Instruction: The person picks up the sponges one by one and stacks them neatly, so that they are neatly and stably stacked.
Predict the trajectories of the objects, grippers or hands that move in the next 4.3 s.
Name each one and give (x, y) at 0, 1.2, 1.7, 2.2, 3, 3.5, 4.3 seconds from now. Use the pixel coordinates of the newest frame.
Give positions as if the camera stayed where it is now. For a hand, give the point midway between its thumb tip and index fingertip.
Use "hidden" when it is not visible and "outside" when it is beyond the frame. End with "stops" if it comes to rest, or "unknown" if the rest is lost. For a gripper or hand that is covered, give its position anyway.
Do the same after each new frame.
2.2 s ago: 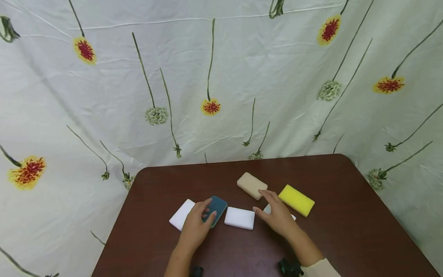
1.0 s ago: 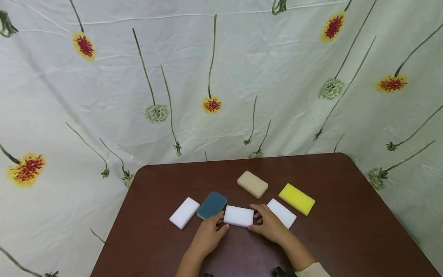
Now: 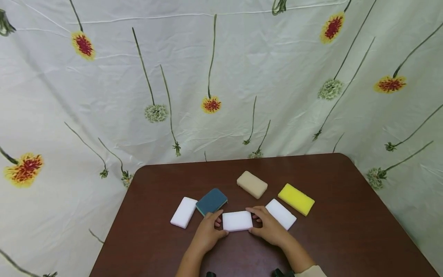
right hand: (237, 218) (239, 216) (249, 207) (260, 205) (270, 205) (272, 208) (271, 211)

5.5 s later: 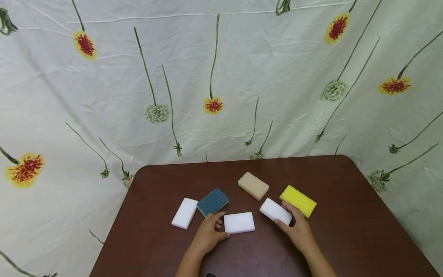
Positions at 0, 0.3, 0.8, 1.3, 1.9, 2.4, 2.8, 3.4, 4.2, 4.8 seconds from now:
white sponge: (239, 222) (239, 222) (239, 223) (234, 224) (230, 228) (237, 231) stops
white sponge: (276, 212) (272, 212) (265, 214) (254, 216) (245, 218) (242, 220) stops
right hand: (269, 209) (267, 211) (260, 212) (249, 215) (241, 216) (237, 218) stops

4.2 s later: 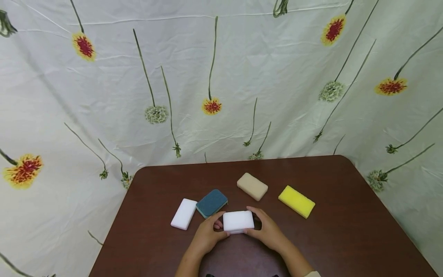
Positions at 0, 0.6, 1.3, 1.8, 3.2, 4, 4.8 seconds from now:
left hand: (219, 222) (219, 223) (218, 222) (216, 223) (174, 213) (171, 220) (170, 221)

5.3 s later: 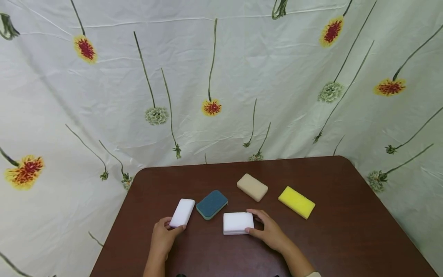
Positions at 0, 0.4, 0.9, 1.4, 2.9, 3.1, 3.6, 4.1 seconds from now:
white sponge: (238, 222) (238, 222) (238, 222) (238, 220) (242, 225) (242, 226) (237, 231) (238, 231)
white sponge: (182, 214) (182, 210) (183, 205) (192, 205) (230, 215) (232, 216) (237, 219) (237, 220)
left hand: (170, 221) (168, 218) (167, 213) (173, 211) (209, 216) (211, 217) (216, 218) (217, 219)

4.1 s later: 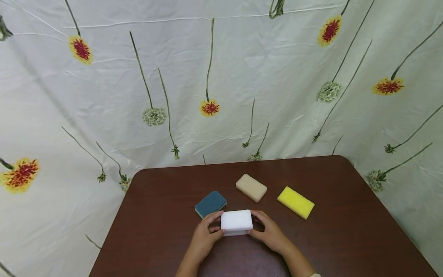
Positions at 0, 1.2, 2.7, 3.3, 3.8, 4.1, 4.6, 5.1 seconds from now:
left hand: (216, 220) (217, 223) (215, 217) (197, 209) stops

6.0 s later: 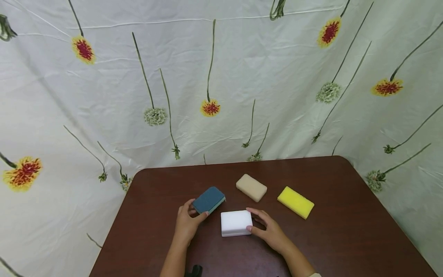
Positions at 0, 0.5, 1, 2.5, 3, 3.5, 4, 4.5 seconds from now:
blue scouring sponge: (208, 202) (213, 200) (222, 206) (235, 215) stops
left hand: (193, 205) (195, 203) (204, 208) (216, 214) stops

